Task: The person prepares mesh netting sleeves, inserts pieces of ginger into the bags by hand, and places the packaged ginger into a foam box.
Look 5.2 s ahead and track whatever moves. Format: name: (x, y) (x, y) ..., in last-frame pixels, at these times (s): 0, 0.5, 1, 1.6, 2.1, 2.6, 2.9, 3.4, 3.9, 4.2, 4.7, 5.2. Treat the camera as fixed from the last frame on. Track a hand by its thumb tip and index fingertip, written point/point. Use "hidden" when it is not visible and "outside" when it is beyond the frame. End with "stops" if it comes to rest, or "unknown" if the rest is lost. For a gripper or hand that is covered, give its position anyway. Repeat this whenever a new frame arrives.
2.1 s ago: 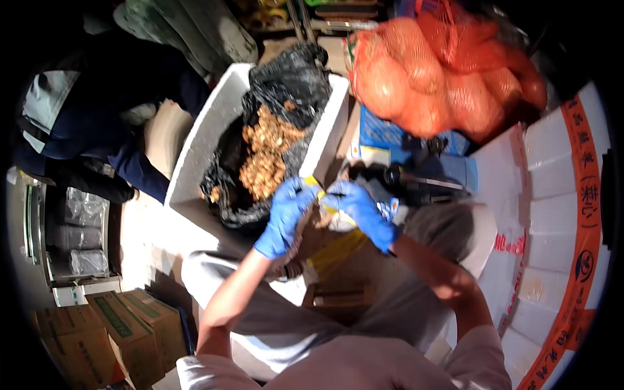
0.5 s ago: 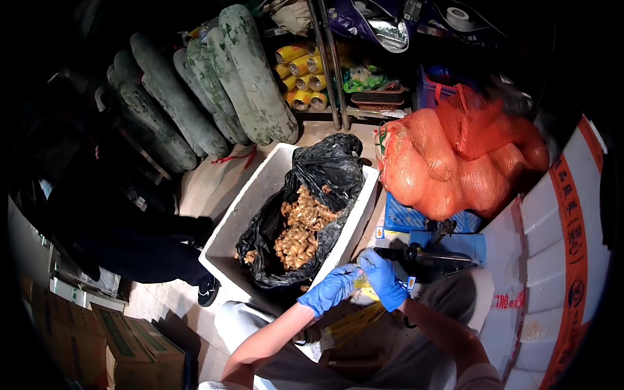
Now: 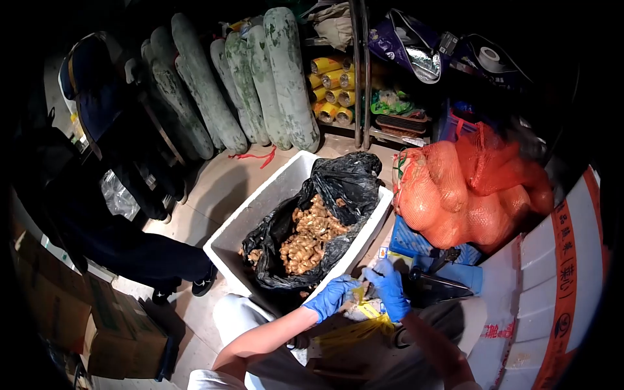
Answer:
yellow mesh bag: (361, 291) (368, 273) (353, 285) (358, 279) (352, 286) (360, 282) (362, 284) (354, 283) (355, 285) (361, 282) (364, 284) (367, 323)
left hand: (358, 283)/(360, 282) (349, 274)/(348, 275) (349, 264)/(349, 271) (345, 281)/(355, 278) (342, 277)/(348, 273) (343, 273)/(344, 267) (354, 279)/(361, 276) (343, 271)/(351, 267) (345, 278)/(352, 274) (354, 275)/(363, 270) (354, 277)/(364, 274) (355, 317)/(372, 314)
right hand: (371, 269)/(378, 271) (386, 267)/(380, 265) (354, 290)/(354, 290) (364, 284)/(363, 279) (366, 289)/(360, 293) (376, 274)/(367, 277) (380, 275)/(373, 273) (363, 286)/(367, 282) (363, 279)/(359, 276) (370, 279)/(365, 274) (378, 277)/(370, 268) (368, 304)/(357, 297)

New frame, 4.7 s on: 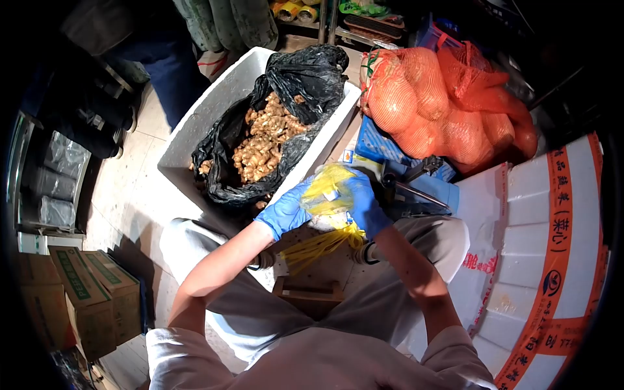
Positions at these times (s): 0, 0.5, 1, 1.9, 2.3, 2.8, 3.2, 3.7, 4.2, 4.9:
yellow mesh bag: (329, 190) (335, 241) (265, 176) (270, 201) (271, 200) (221, 193) (224, 197) (216, 202) (215, 209) (204, 198)
white foam box of ginger: (257, 138) (257, 138) (257, 138) (257, 138) (257, 138) (253, 145) (258, 144) (259, 151) (260, 162) (267, 169)
left hand: (316, 182)/(328, 178) (320, 234)/(341, 230) (266, 139)/(271, 134) (286, 178)/(288, 182) (282, 167)/(284, 169) (225, 162)/(230, 162) (229, 166)/(236, 163) (225, 174)/(231, 176) (224, 182)/(230, 183) (194, 207)/(203, 202)
right hand: (346, 182)/(336, 171) (335, 216)/(321, 207) (293, 252)/(285, 253) (269, 219)/(281, 210) (288, 234)/(286, 229) (269, 207)/(272, 176) (283, 212)/(279, 199) (293, 223)/(293, 213) (285, 240)/(278, 218) (277, 316)/(270, 309)

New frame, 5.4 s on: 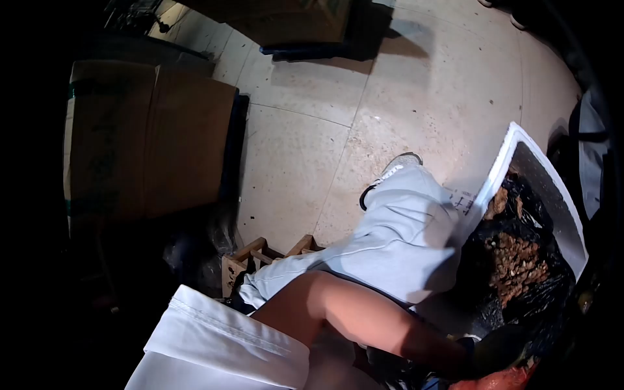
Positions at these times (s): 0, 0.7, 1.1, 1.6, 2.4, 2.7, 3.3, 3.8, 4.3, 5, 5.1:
yellow mesh bag: (497, 349) (458, 354) (426, 320) (402, 350) (396, 379) outside outside outside outside (415, 360) (419, 360)
white foam box of ginger: (517, 258) (517, 258) (517, 258) (517, 258) (517, 258) (517, 258) (517, 258) (517, 258) (517, 258) (499, 288) (493, 301)
small wooden stool: (258, 261) (291, 259) (314, 257) (301, 277) (307, 291) stops
blue bag clipping machine: (433, 374) (433, 374) (433, 374) (433, 374) (433, 374) (433, 374) (431, 369) (418, 375) outside stops
left hand: (517, 364)/(520, 356) (478, 373)/(476, 369) (461, 336)/(469, 331) (430, 367)/(452, 363) outside outside (436, 389)/(442, 378) outside/(429, 379) outside (450, 377)/(457, 373) (457, 378)/(463, 372)
right hand: (347, 294)/(353, 284) (324, 291)/(330, 281) (318, 276)/(321, 272) (313, 294)/(323, 295) (361, 324)/(359, 321) (420, 336)/(422, 334) (464, 311)/(467, 316) (437, 306)/(440, 307) (436, 333)/(437, 336) (403, 310)/(408, 311) (392, 329)/(399, 333)

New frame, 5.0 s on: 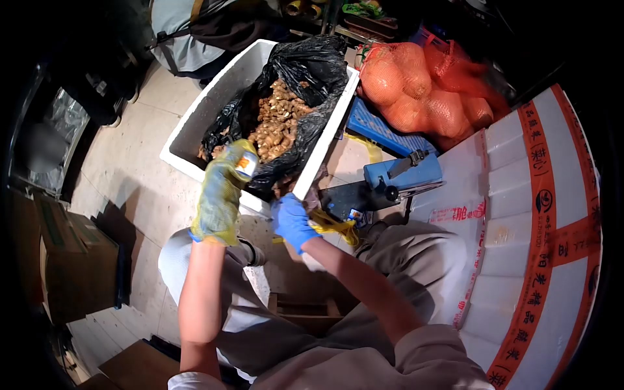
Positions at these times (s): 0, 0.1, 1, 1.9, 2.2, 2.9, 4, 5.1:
yellow mesh bag: (224, 190) (208, 187) (192, 187) (188, 186) (195, 190) (212, 181) (243, 197) (313, 247)
large knobbly ginger piece: hidden hidden hidden hidden hidden (290, 179) (313, 161) (362, 270)
left hand: (237, 148)/(245, 143) (218, 144)/(226, 140) (192, 149)/(201, 142) (192, 151)/(201, 146) (198, 153)/(208, 146) (215, 141)/(225, 133) (261, 162)/(286, 152) (343, 252)/(350, 208)
right hand: (273, 214)/(276, 209) (292, 220)/(296, 211) (271, 164)/(276, 164) (267, 149)/(259, 137) (282, 158)/(288, 157) (286, 161)/(291, 161) (371, 143)/(362, 147) (306, 233)/(284, 233)

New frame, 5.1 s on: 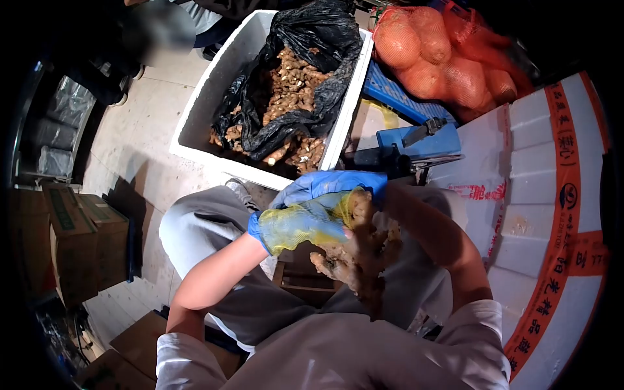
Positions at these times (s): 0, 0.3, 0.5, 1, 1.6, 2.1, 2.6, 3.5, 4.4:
yellow mesh bag: (310, 221) (319, 227) (315, 223) (307, 202) (309, 182) (322, 149) (321, 121) (306, 72) (297, 68)
large knobbly ginger piece: (363, 252) (367, 262) (369, 258) (355, 236) (322, 225) (315, 162) (317, 126) (306, 69) (300, 64)
left hand: (342, 229)/(354, 179) (355, 244)/(368, 192) (355, 236)/(364, 192) (341, 209)/(357, 187) (312, 212)/(331, 170) (302, 148)/(307, 125) (289, 119)/(290, 104) (274, 81)/(281, 67) (272, 77)/(279, 61)
right hand: (303, 206)/(281, 204) (308, 213)/(293, 202) (308, 214)/(294, 201) (318, 150)/(306, 146) (336, 158)/(332, 158) (374, 140)/(373, 131) (390, 108)/(377, 98) (366, 93)/(364, 93) (330, 119)/(320, 119)

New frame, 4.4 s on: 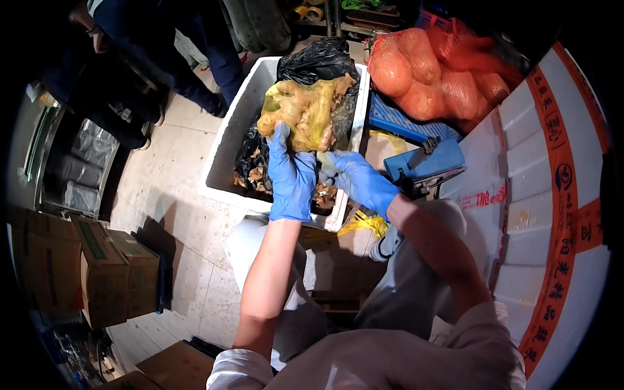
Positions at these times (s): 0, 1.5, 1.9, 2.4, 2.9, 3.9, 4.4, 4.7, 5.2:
yellow mesh bag: (300, 117) (301, 128) (285, 125) (295, 131) (298, 131) (302, 130) (306, 149) (292, 142) (311, 134)
large knobbly ginger piece: (302, 113) (296, 124) (281, 124) (291, 128) (295, 128) (281, 134) (288, 148) (289, 144) (285, 138)
left hand: (281, 127)/(285, 112) (269, 137)/(282, 125) (256, 139)/(267, 125) (270, 140)/(278, 128) (271, 137)/(285, 125) (240, 138)/(261, 122) (240, 144)/(270, 125) (248, 143)/(274, 126) (243, 142)/(268, 124)
right hand: (332, 156)/(325, 157) (349, 139)/(348, 142) (394, 124)/(385, 120) (332, 162)/(332, 156) (319, 175)/(322, 169) (451, 98)/(452, 89) (356, 125)/(353, 127) (430, 95)/(413, 79) (384, 296)/(477, 259)

